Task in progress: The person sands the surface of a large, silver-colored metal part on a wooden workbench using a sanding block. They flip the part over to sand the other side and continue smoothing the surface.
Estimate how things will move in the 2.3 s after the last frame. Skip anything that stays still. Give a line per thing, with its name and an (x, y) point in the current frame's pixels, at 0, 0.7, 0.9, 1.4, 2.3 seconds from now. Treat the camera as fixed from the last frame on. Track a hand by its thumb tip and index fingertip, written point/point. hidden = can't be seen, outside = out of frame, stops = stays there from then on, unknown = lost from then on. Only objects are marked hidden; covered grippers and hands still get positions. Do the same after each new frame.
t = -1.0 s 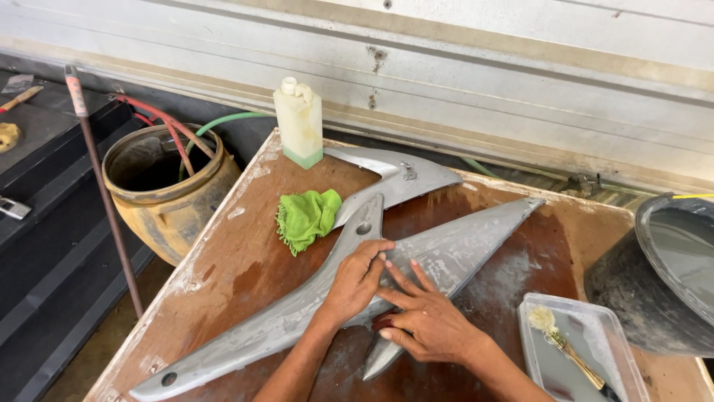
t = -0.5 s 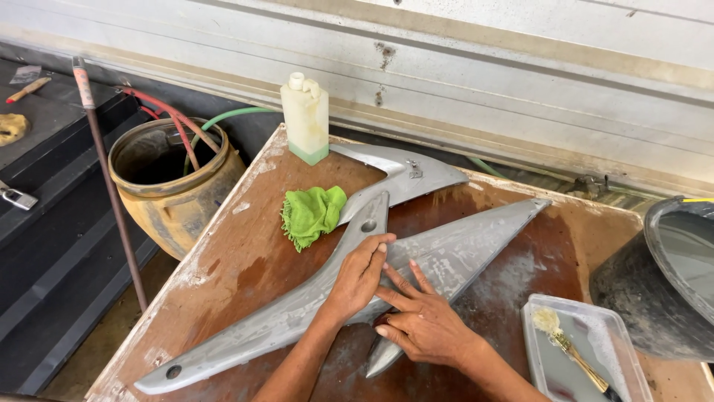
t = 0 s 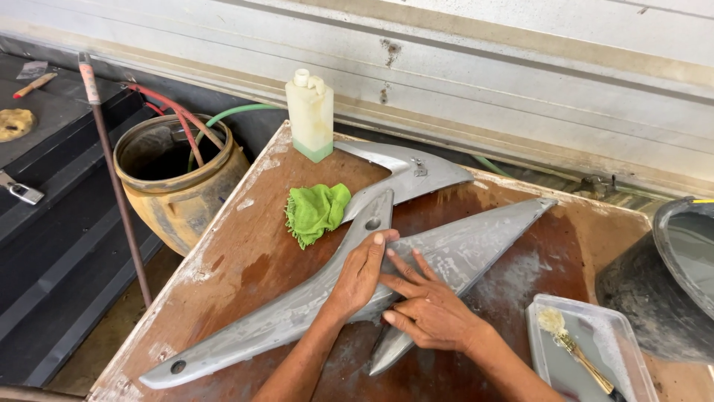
left hand: (377, 237)/(394, 238) (372, 236)/(393, 239) (372, 235)/(392, 237) (371, 236)/(391, 237) (362, 256)/(359, 234)

